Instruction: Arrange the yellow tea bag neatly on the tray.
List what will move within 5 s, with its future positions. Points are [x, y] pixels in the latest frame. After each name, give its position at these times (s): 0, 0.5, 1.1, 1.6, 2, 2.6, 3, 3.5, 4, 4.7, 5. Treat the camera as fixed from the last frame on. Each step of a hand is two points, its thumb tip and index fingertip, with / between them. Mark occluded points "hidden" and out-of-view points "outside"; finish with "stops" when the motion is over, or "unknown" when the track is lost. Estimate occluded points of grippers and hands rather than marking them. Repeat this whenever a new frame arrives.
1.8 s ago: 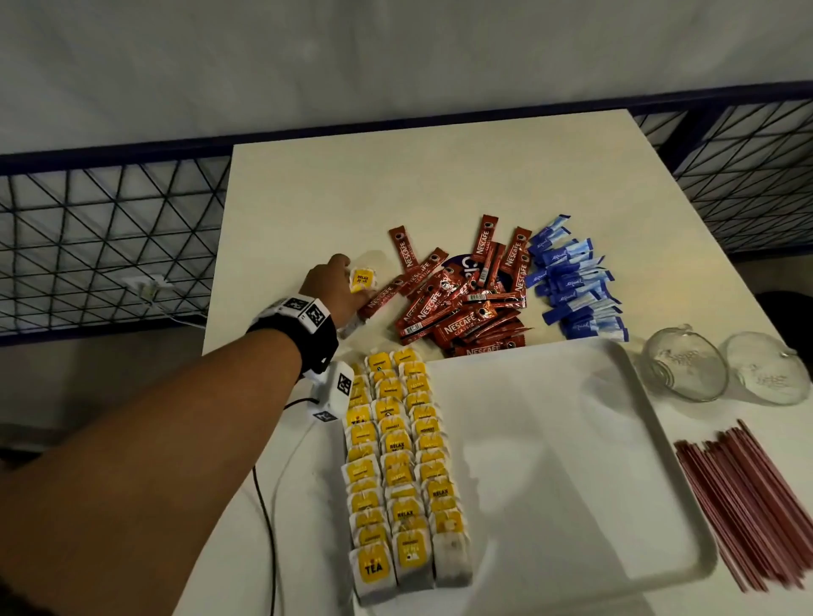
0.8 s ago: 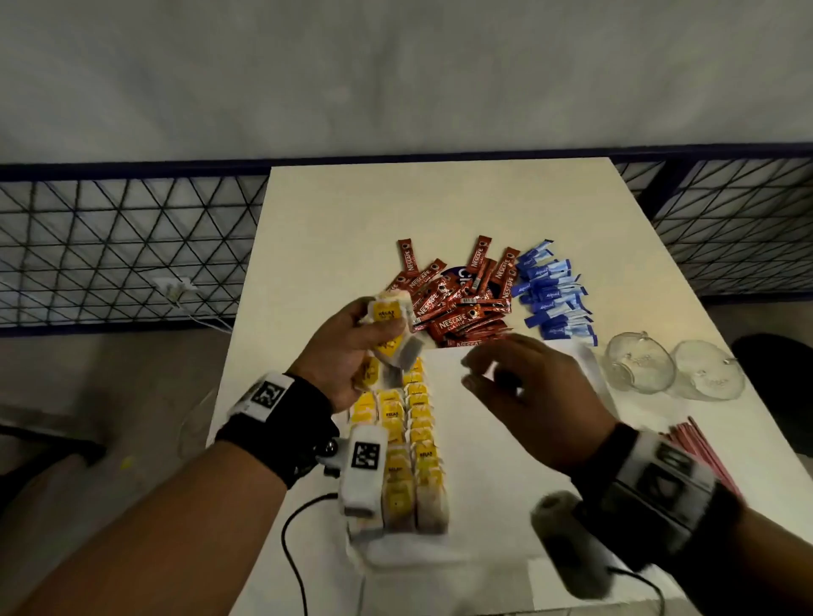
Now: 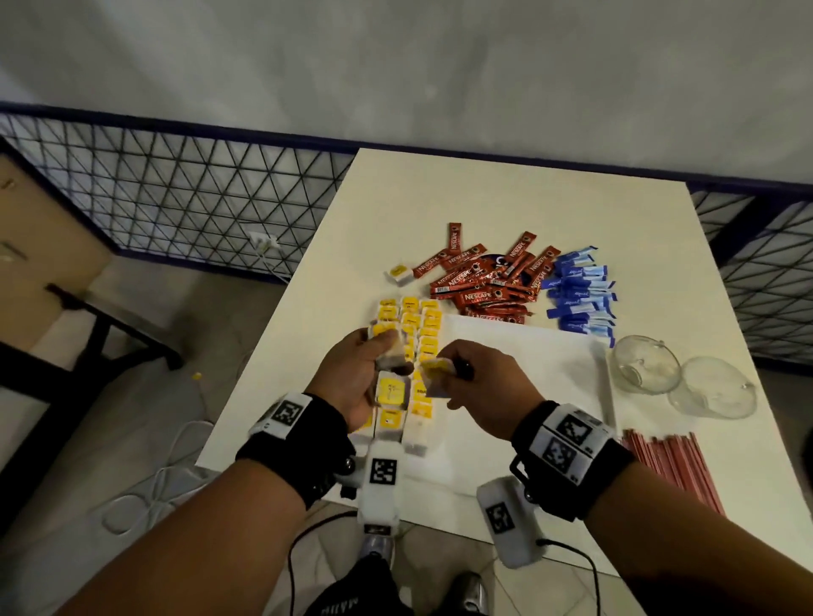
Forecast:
bunch of yellow tea bags: [390, 368] [352, 402] [346, 405] [366, 413] [371, 415] [368, 414] [359, 405] [359, 417] [333, 418] [321, 414] [338, 440]
yellow tea bag: [437, 373] [411, 444] [411, 437] [410, 437] [410, 438] [415, 435] hidden hidden hidden hidden hidden
yellow tea bag: hidden hidden hidden hidden hidden hidden [361, 395] [369, 408] [389, 444] [383, 442] [379, 437]
left hand: [396, 332]/[402, 332] [361, 376]/[369, 374] [356, 382]/[362, 380] [375, 395]/[382, 392] [383, 399]/[388, 394] [379, 400]/[386, 395] [358, 369]/[385, 390] [375, 370]/[381, 383] [350, 380]/[344, 388] [347, 392]/[341, 398] [356, 457]/[355, 441]
right hand: [436, 377]/[435, 377] [413, 442]/[422, 449] [422, 440]/[429, 433] [417, 443]/[413, 438] [411, 461]/[412, 451] [401, 452]/[409, 430] [378, 406]/[381, 392] [375, 400]/[376, 393] [392, 431]/[401, 428] [386, 426]/[384, 409] [384, 433]/[388, 428]

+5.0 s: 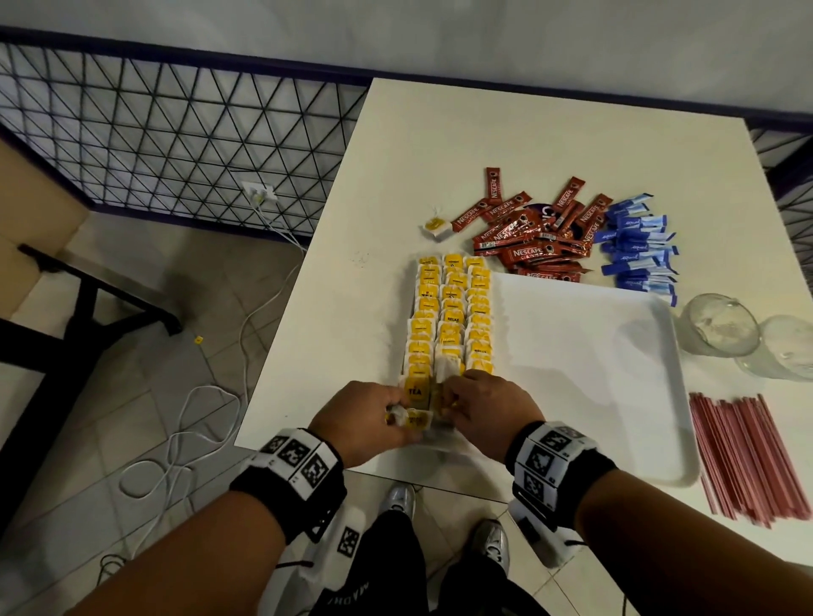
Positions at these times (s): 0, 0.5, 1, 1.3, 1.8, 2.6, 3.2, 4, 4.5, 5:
bunch of yellow tea bags: [396, 414] [394, 394] [401, 430] [407, 414] [407, 402] [405, 396] [400, 364] [441, 337] [445, 375] [449, 375]
yellow tea bag: [441, 409] [440, 405] [440, 405] [440, 403] [441, 395] [445, 392] [445, 392] [445, 392] [445, 392] hidden
yellow tea bag: [417, 418] [414, 397] [413, 402] [416, 394] [417, 386] [419, 382] [417, 383] hidden hidden hidden
yellow tea bag: [446, 367] [446, 367] [446, 367] [446, 367] [446, 367] [446, 367] [448, 326] [471, 355] [484, 350] [482, 381]
left hand: [420, 432]/[413, 414] [405, 393]/[395, 381] [412, 427]/[421, 404] [411, 409]/[421, 376] [409, 401]/[420, 369] [411, 389]/[422, 359] [411, 363]/[415, 343] [467, 333]/[465, 356] [471, 325]/[478, 352] [483, 377]/[451, 396]
right hand: [445, 405]/[446, 398] [444, 417]/[443, 402] [443, 418]/[442, 406] [442, 418]/[441, 401] [441, 406]/[442, 389] [450, 373]/[462, 361] [461, 332]/[457, 333] [500, 327]/[502, 327] [479, 349]/[480, 349] [482, 365]/[479, 369]

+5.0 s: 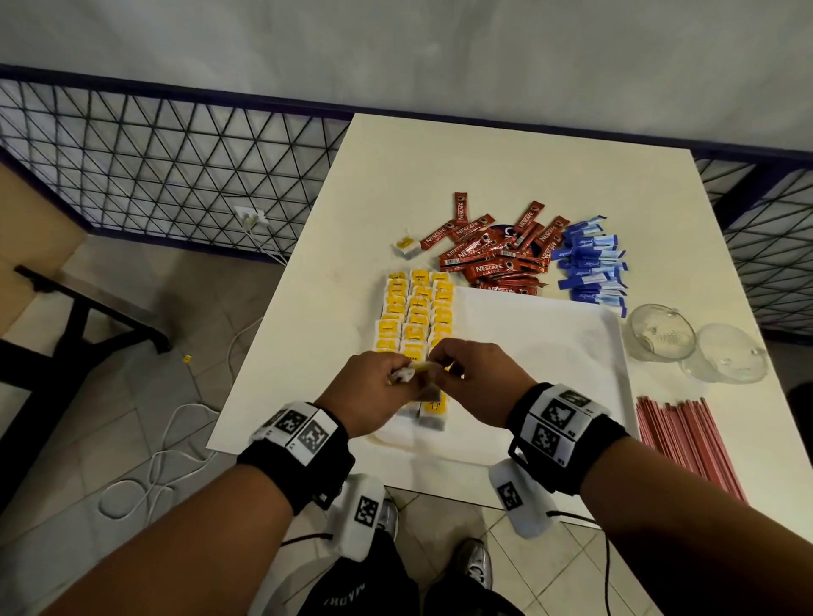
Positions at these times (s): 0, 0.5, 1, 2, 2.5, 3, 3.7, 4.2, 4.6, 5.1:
bunch of yellow tea bags: [401, 375] hidden hidden [369, 397] [376, 390] [354, 343] [365, 345] [343, 395] [358, 408] [355, 421]
yellow tea bag: [427, 377] [403, 408] stops
yellow tea bag: hidden hidden hidden [377, 367] [385, 367] [395, 341] [395, 332] [368, 395] [378, 408] [376, 407]
left hand: [433, 376]/[403, 394] [394, 417]/[390, 415] [399, 413]/[404, 405] [352, 329]/[385, 350] [375, 337]/[384, 350] [384, 331]/[382, 338] [411, 340]/[410, 341] [372, 396]/[351, 418] [376, 408]/[362, 422] [372, 411]/[376, 403]
right hand: [431, 365]/[429, 369] [414, 390]/[414, 395] [423, 392]/[428, 391] [383, 364]/[382, 355] [397, 360]/[398, 360] [406, 335]/[410, 336] [405, 329]/[410, 317] [415, 383]/[415, 387] [433, 411]/[432, 412] [436, 417]/[431, 416]

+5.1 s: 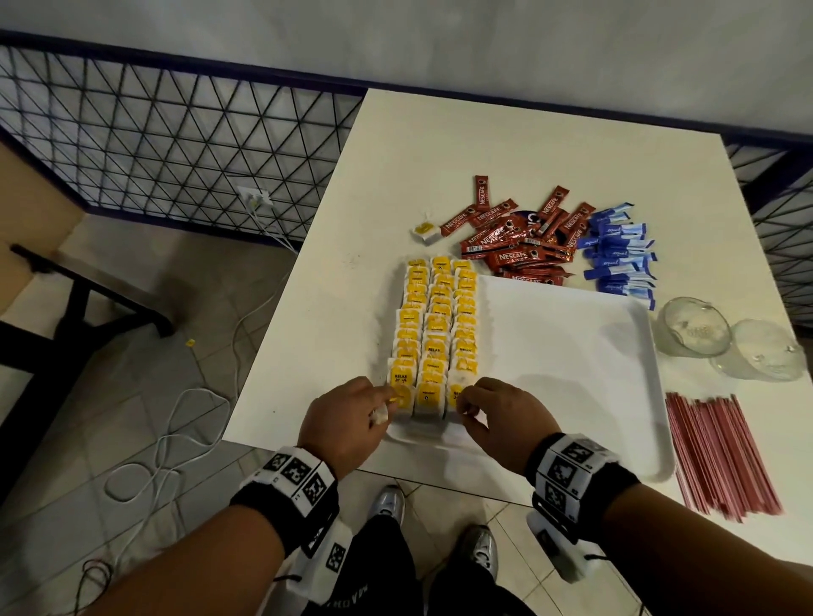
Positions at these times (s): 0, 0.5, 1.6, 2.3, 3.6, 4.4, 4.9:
bunch of yellow tea bags: [379, 414] [409, 421] hidden hidden hidden hidden [397, 393]
yellow tea bag: hidden hidden [436, 355] [467, 350] [437, 413] [436, 402] [432, 403]
left hand: [396, 405]/[400, 396] [423, 407]/[433, 377] [433, 358]/[437, 368] [461, 358]/[457, 369] [436, 409]/[446, 393] [429, 410]/[441, 390] [356, 310]/[419, 334]
right hand: [463, 412]/[457, 411] [454, 412]/[445, 405] [441, 365]/[454, 366] [471, 349]/[470, 354] [462, 432]/[457, 424] [452, 424]/[452, 395] [445, 383]/[447, 364]

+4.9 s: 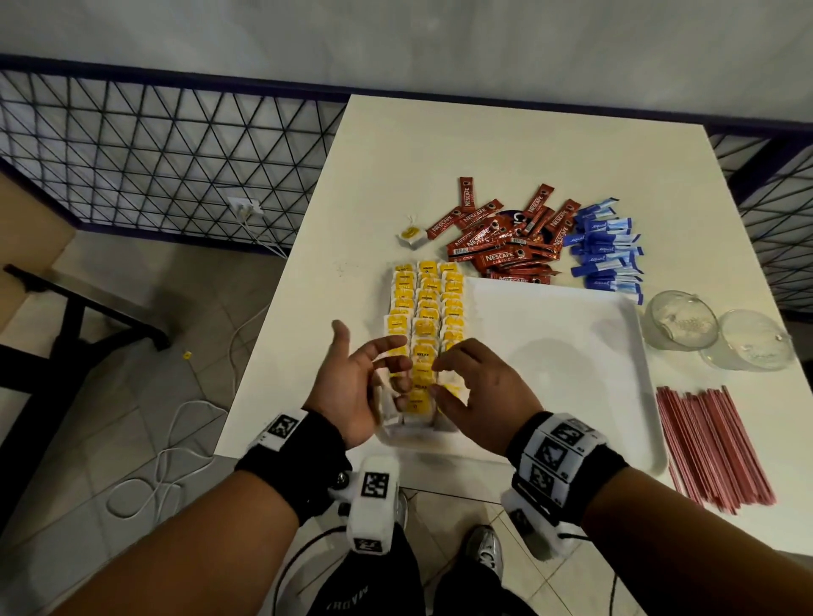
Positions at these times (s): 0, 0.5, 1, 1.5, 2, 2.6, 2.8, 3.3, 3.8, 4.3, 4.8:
bunch of yellow tea bags: [385, 400] [397, 365] [402, 359] hidden hidden hidden hidden hidden [394, 410] [432, 378] [441, 367]
yellow tea bag: hidden [409, 376] [421, 371] [446, 354] [440, 362] [418, 415] [418, 413] [425, 420] [423, 421] stops
left hand: [340, 319]/[405, 340] [334, 313]/[407, 324] [347, 305]/[410, 317] [441, 366]/[438, 362] [439, 366]/[432, 362] [410, 420]/[397, 432] [408, 412]/[402, 413] [421, 424]/[425, 396] [359, 336]/[410, 367] [364, 323]/[433, 345] [431, 365]/[435, 331]
right hand: [431, 389]/[433, 370] [413, 387]/[420, 380] [421, 377]/[426, 372] [448, 352]/[454, 357] [442, 359]/[444, 363] [463, 414]/[455, 413] [453, 423]/[447, 418] [453, 426]/[441, 412] [436, 392]/[431, 381] [432, 383]/[427, 364] [442, 373]/[448, 359]

